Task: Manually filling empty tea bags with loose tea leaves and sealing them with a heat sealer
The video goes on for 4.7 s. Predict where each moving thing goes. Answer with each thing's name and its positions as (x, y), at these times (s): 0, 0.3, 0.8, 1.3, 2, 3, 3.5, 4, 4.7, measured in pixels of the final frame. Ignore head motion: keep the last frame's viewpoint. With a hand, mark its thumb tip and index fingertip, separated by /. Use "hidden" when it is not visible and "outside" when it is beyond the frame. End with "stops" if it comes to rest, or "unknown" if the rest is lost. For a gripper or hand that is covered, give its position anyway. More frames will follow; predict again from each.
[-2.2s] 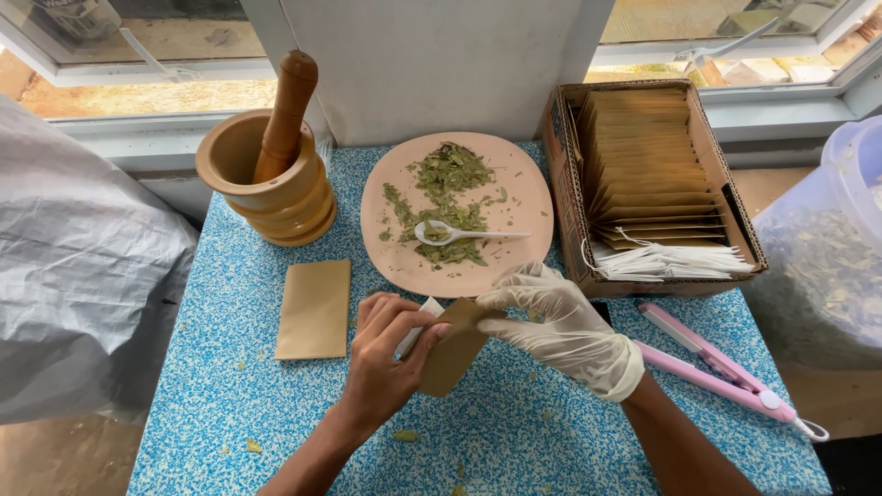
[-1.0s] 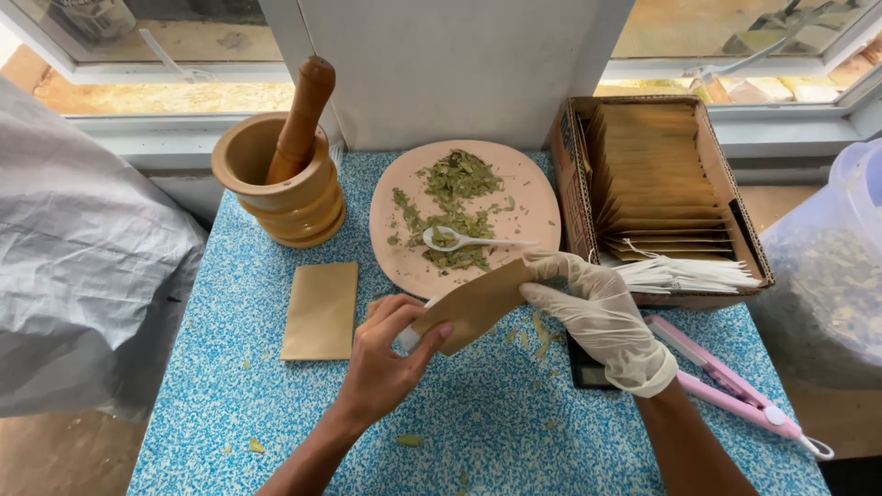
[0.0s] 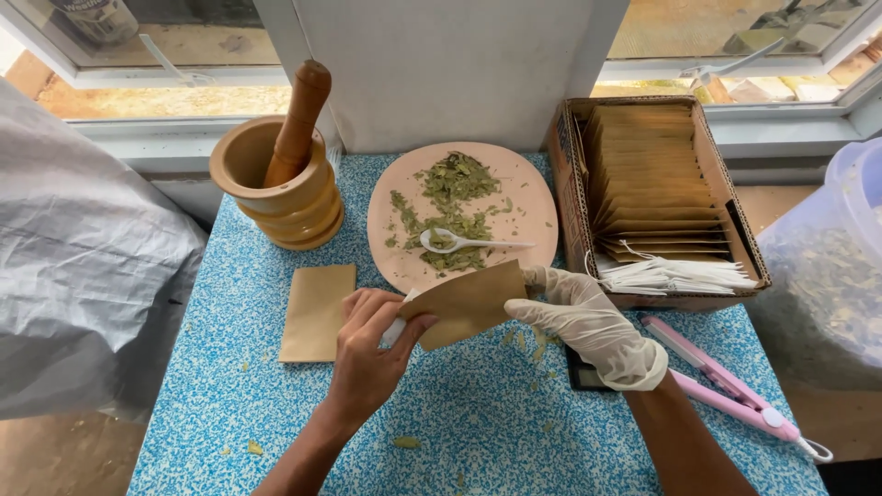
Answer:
left hand: (434, 321)/(418, 314) (429, 319)/(418, 310) (430, 322)/(416, 310) (429, 321)/(419, 316) (431, 322)/(417, 320) (435, 326)/(421, 323) (434, 324)/(420, 322) (443, 332)/(420, 328) (445, 337)/(421, 331)
right hand: (507, 305)/(496, 289) (500, 318)/(486, 285) (506, 312)/(488, 279) (504, 320)/(488, 296) (504, 328)/(490, 307) (501, 335)/(483, 310) (502, 337)/(483, 316) (509, 337)/(487, 316) (520, 326)/(497, 306)

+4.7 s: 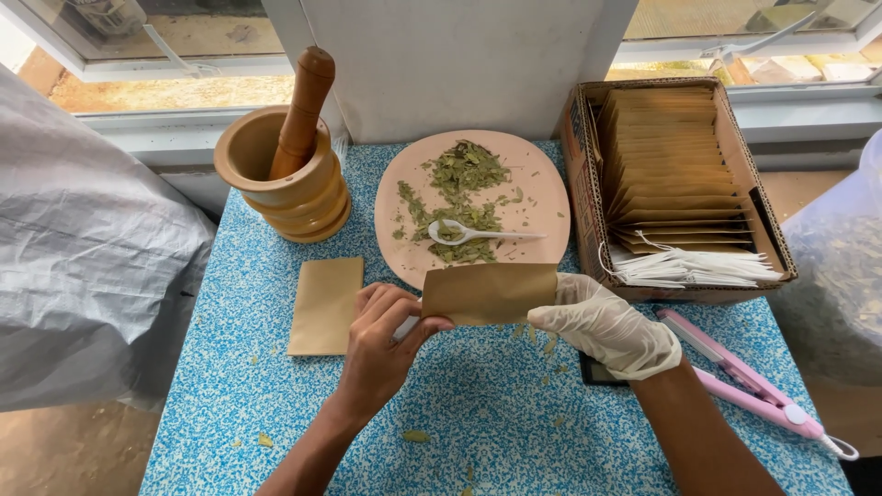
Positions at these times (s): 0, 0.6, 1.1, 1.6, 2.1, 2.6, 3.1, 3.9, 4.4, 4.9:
brown paper pouch: (489, 293) (488, 293) (488, 297) (478, 313) (471, 311) (472, 309) (474, 315) (464, 351) (463, 351) (448, 340)
white filled tea bag: (407, 327) (408, 327) (406, 326) (401, 307) (390, 315) (387, 315) (390, 312) (485, 294) (481, 297) (466, 284)
left hand: (452, 328)/(427, 323) (455, 331)/(430, 323) (453, 329)/(430, 314) (421, 307)/(419, 309) (411, 299)/(414, 311) (406, 293)/(414, 314) (405, 291)/(414, 311) (512, 408)/(485, 299) (496, 381)/(483, 303) (478, 371)/(465, 293)
right hand: (528, 318)/(505, 297) (526, 322)/(501, 297) (527, 323)/(505, 306) (522, 331)/(491, 310) (520, 324)/(488, 303) (519, 313)/(491, 296) (519, 309)/(495, 299) (501, 369)/(460, 333) (496, 374)/(452, 343) (509, 341)/(473, 319)

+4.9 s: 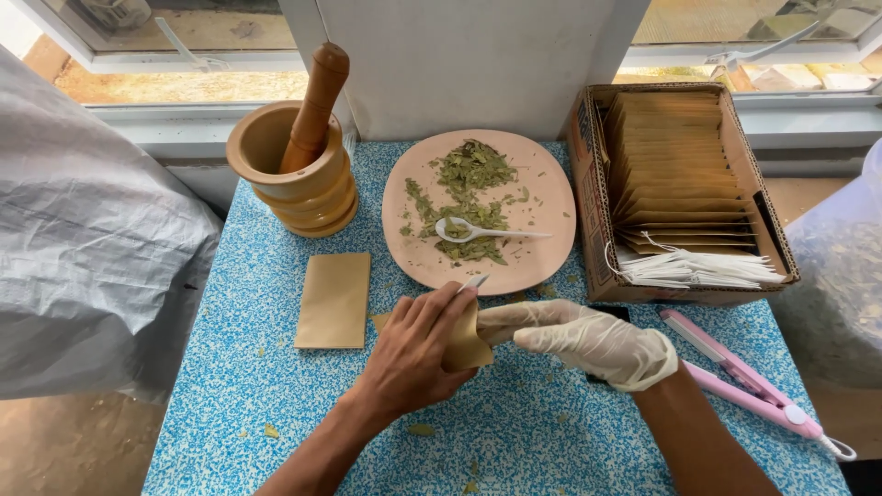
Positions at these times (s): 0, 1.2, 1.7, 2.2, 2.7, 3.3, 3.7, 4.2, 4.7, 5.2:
brown paper pouch: (455, 339) (455, 338) (472, 369) (467, 361) (450, 329) (449, 323) (448, 325) (448, 324) (450, 327) (454, 331)
white filled tea bag: (473, 284) (469, 285) (500, 315) (503, 299) (517, 279) (505, 285) (493, 297) (493, 300) (493, 304) (493, 309)
left hand: (483, 370)/(472, 292) (479, 368)/(466, 294) (492, 401)/(504, 327) (483, 393)/(493, 324) (471, 354)/(455, 289) (472, 345)/(445, 286) (474, 345)/(441, 281) (475, 343)/(439, 279) (475, 346)/(443, 279) (479, 354)/(453, 282)
right hand: (516, 340)/(480, 318) (511, 323)/(490, 308) (496, 325)/(489, 300) (505, 304)/(506, 296) (515, 283)/(519, 264) (501, 295)/(515, 278) (491, 309)/(499, 279) (489, 313)/(496, 285) (490, 317)/(497, 288) (491, 319)/(495, 296)

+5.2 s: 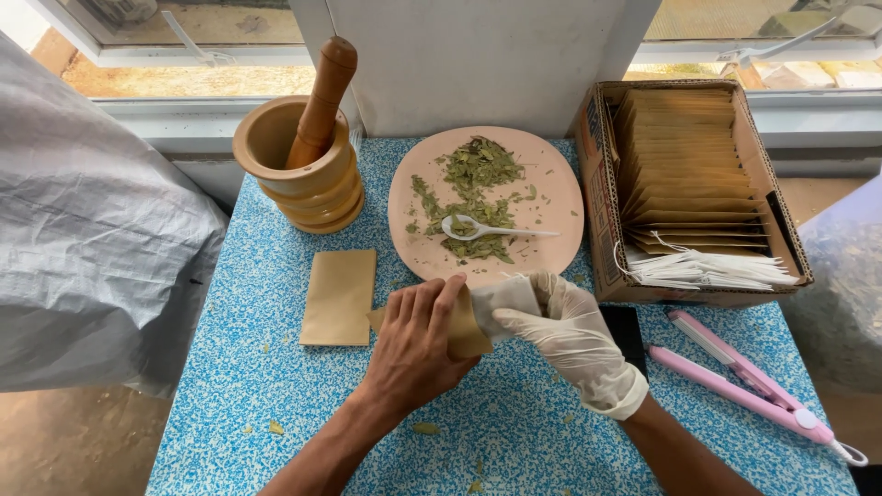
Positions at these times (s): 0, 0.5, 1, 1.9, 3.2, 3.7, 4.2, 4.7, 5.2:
brown paper pouch: (460, 327) (461, 329) (463, 329) (459, 344) (469, 347) (471, 356) stops
white filled tea bag: (500, 304) (497, 304) (495, 307) (497, 313) (514, 326) hidden hidden hidden hidden
left hand: (485, 350)/(460, 277) (485, 353)/(464, 281) (485, 353)/(466, 282) (484, 378)/(477, 292) (488, 383)/(485, 294) (487, 383)/(490, 307) (480, 378)/(493, 307) (474, 373)/(486, 296) (474, 374)/(487, 303)
right hand: (497, 314)/(502, 291) (487, 319)/(490, 295) (490, 313)/(493, 298) (497, 387)/(487, 338) (519, 431)/(486, 343) (511, 432)/(482, 347) (501, 430)/(491, 347) (507, 422)/(492, 338) (499, 420)/(499, 354)

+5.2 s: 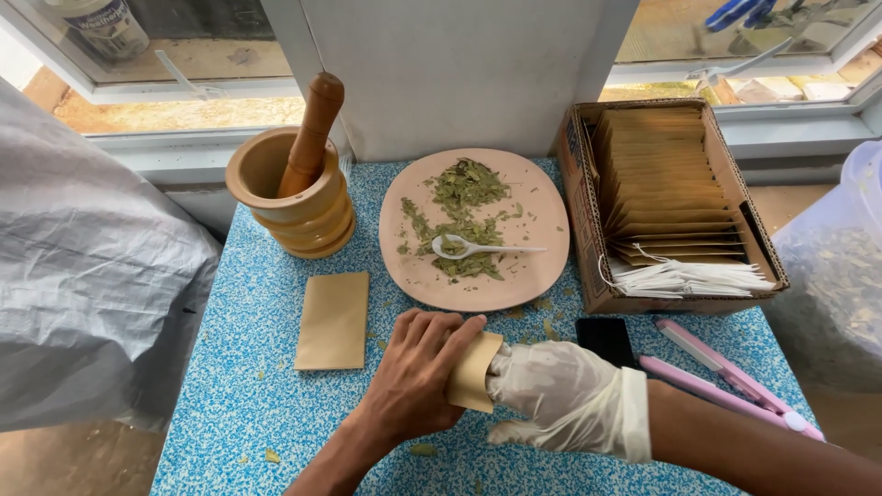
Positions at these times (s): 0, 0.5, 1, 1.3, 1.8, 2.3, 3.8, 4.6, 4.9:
brown paper pouch: (470, 372) (470, 375) (470, 373) (469, 377) (466, 369) (464, 371) (450, 353) (448, 361) (451, 365)
left hand: (469, 393)/(478, 322) (472, 393)/(480, 325) (471, 385)/(479, 325) (471, 388)/(479, 328) (471, 383)/(474, 322) (472, 377)/(476, 329) (462, 369)/(458, 306) (464, 379)/(463, 312) (459, 387)/(465, 315)
right hand: (496, 439)/(493, 372) (487, 442)/(505, 387) (487, 439)/(490, 374) (494, 435)/(493, 374) (499, 431)/(492, 361) (478, 432)/(490, 386) (495, 351)/(492, 303) (491, 338)/(463, 309) (477, 355)/(456, 310)

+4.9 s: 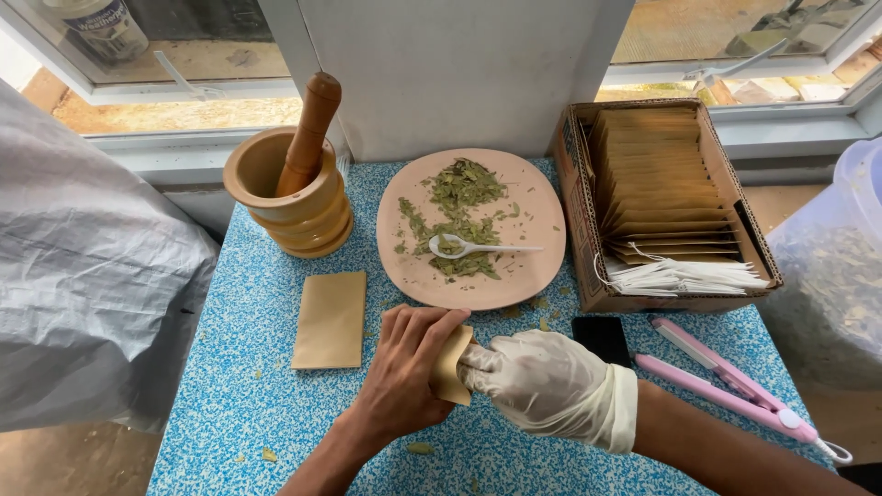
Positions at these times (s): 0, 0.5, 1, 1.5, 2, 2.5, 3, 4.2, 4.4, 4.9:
left hand: (455, 385)/(461, 313) (456, 386)/(463, 318) (457, 386)/(466, 323) (463, 386)/(470, 325) (478, 393)/(475, 328) (479, 386)/(473, 320) (465, 378)/(459, 305) (471, 376)/(460, 311) (471, 384)/(473, 321) (465, 386)/(464, 310)
right hand: (472, 353)/(452, 308) (480, 369)/(468, 314) (452, 344)/(446, 312) (447, 353)/(452, 328) (453, 383)/(467, 355) (489, 409)/(504, 376) (490, 332)/(496, 324) (476, 377)/(473, 361) (475, 390)/(498, 385) (510, 383)/(489, 362)

